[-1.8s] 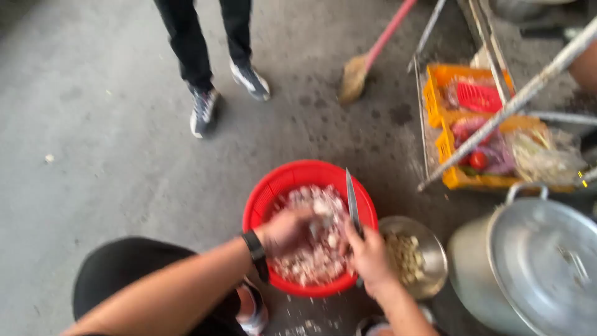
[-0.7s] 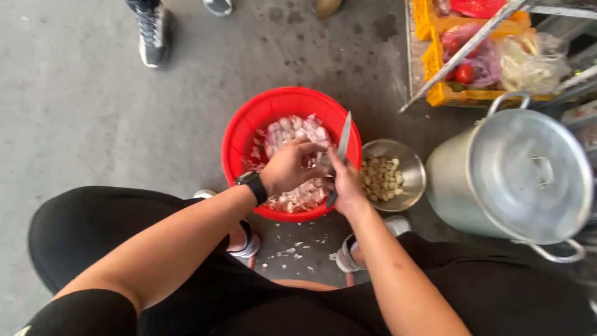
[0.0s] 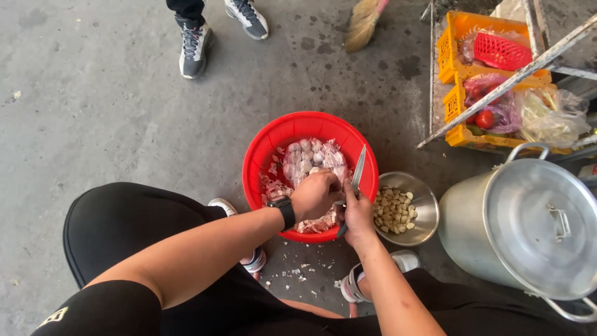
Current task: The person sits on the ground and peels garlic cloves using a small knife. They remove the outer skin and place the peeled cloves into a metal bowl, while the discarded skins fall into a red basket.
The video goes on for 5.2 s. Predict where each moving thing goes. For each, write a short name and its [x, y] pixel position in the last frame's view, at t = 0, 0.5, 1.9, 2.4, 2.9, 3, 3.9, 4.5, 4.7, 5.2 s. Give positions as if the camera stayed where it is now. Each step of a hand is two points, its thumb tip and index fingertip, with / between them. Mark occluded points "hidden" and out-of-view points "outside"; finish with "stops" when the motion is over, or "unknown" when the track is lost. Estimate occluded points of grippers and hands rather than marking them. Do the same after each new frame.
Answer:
small knife with gray handle: [354, 189] [354, 191] [354, 183] [361, 185] [354, 184] [344, 185] [336, 176] [333, 177] [331, 177] [335, 173]
left hand: [343, 195]/[337, 192] [347, 193]/[340, 190] [340, 183]/[340, 190] [339, 189]/[344, 195] [323, 162]/[328, 156] [326, 159]/[328, 156] [327, 163]/[331, 166] [325, 163]/[332, 170] stops
right hand: [347, 177]/[343, 193] [350, 174]/[343, 193] [343, 179]/[343, 185] [344, 182]/[342, 186] [351, 174]/[342, 181] [349, 176]/[335, 190] [331, 182]/[336, 160] [332, 183]/[334, 162] [333, 182]/[334, 165] [335, 178]/[337, 162]

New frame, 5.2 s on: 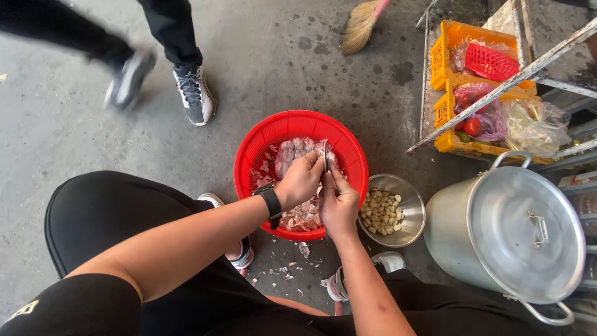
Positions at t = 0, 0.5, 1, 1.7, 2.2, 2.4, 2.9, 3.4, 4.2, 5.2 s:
small knife with gray handle: [327, 170] [324, 171] [329, 169] [331, 189] [330, 184] [330, 184] [328, 192] [335, 191] [346, 182] [339, 182]
garlic clove: [322, 158] [322, 153] [325, 152] [324, 159] [326, 157] [325, 158] [318, 152] [331, 170] [330, 171] [328, 155]
left hand: [323, 161]/[327, 169] [321, 151]/[320, 170] [325, 154]/[320, 169] [321, 146]/[322, 171] [332, 155]/[335, 160] [322, 153]/[331, 152] [316, 146]/[319, 145] [329, 165]/[333, 160] [329, 165]/[335, 165] [329, 157]/[327, 151]
right hand: [327, 174]/[330, 159] [324, 175]/[326, 159] [328, 174]/[327, 160] [343, 159]/[338, 192] [336, 167]/[330, 173] [338, 168]/[333, 172] [333, 170]/[327, 164] [330, 171]/[331, 171] [340, 170]/[348, 157] [353, 164]/[334, 155]

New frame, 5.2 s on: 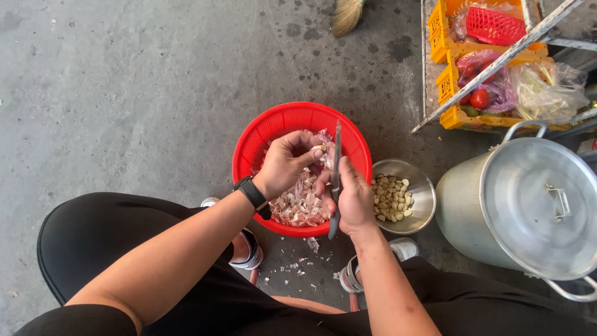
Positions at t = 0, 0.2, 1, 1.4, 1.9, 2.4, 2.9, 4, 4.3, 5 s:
small knife with gray handle: [336, 177] [329, 180] [332, 181] [330, 182] [325, 185] [328, 185] [329, 185] [326, 188] [329, 190] [330, 193]
garlic clove: [322, 149] [319, 147] [312, 141] [307, 134] [313, 140] [314, 142] [316, 144] [312, 142] [316, 148] [318, 149]
left hand: [323, 152]/[321, 145] [320, 149]/[318, 141] [314, 139]/[319, 134] [305, 132]/[311, 125] [315, 141]/[319, 131] [316, 142]/[320, 132] [318, 144]/[322, 133] [311, 138]/[316, 127] [314, 149]/[317, 136] [318, 150]/[319, 138]
right hand: [348, 158]/[327, 149] [333, 164]/[325, 148] [335, 163]/[334, 145] [335, 163]/[336, 141] [320, 171]/[325, 143] [324, 172]/[322, 150] [326, 170]/[323, 150] [320, 169]/[325, 141] [320, 171]/[326, 144] [322, 167]/[322, 150]

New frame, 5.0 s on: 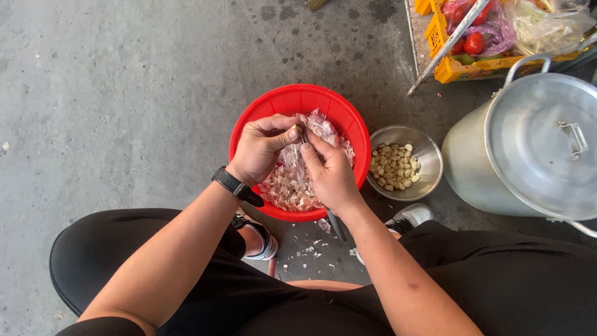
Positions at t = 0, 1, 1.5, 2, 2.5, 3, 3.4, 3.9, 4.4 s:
left hand: [299, 131]/[298, 118] [298, 123]/[297, 112] [292, 120]/[294, 112] [291, 120]/[297, 112] [292, 123]/[296, 114] [291, 123]/[293, 112] [294, 122]/[298, 119] [295, 123]/[299, 113] [294, 126]/[297, 133]
right hand: [304, 147]/[302, 131] [310, 143]/[307, 127] [315, 141]/[313, 124] [303, 148]/[301, 128] [307, 149]/[302, 132] [311, 144]/[306, 136] [312, 142]/[306, 127] [322, 134]/[320, 119] [316, 147]/[314, 125]

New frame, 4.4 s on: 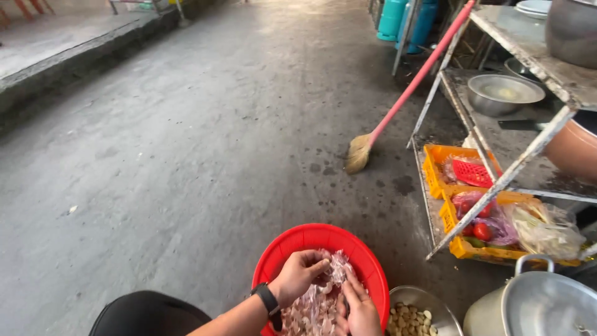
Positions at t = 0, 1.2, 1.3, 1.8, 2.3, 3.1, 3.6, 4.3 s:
small knife with gray handle: [347, 303] [345, 315] [344, 317] [342, 314] [343, 308] [348, 307] outside [424, 299]
garlic clove: [327, 264] [327, 252] [324, 250] [322, 250] [330, 261] [329, 261] hidden hidden
left hand: [330, 259]/[331, 265] [324, 251]/[329, 247] [321, 249]/[327, 245] [317, 246]/[325, 245] [325, 258]/[328, 261] [326, 257]/[329, 253] [324, 263]/[319, 264] [370, 317]/[365, 312]
right hand: [344, 282]/[345, 262] [343, 277]/[340, 257] [343, 277]/[340, 257] [339, 280]/[340, 258] [337, 282]/[337, 262] [337, 285]/[335, 263] [347, 304]/[345, 298] [423, 268]/[408, 266]

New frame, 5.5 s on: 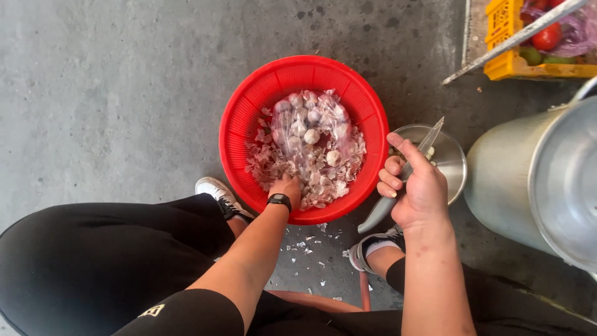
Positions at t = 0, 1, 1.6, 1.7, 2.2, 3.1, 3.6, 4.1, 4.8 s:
left hand: [297, 192]/[294, 187] [278, 163]/[274, 158] [312, 204]/[306, 197] [310, 205]/[302, 201] [306, 198]/[298, 200] [330, 204]/[322, 203] [328, 170]/[324, 175] [324, 194]/[321, 175] [292, 165]/[285, 169]
right hand: [407, 140]/[390, 136] [410, 141]/[396, 136] [399, 137]/[389, 138] [397, 136]/[388, 138] [402, 139]/[396, 145] [389, 131]/[389, 143] [392, 131]/[394, 144] [390, 136]/[387, 141] [393, 136]/[394, 151]

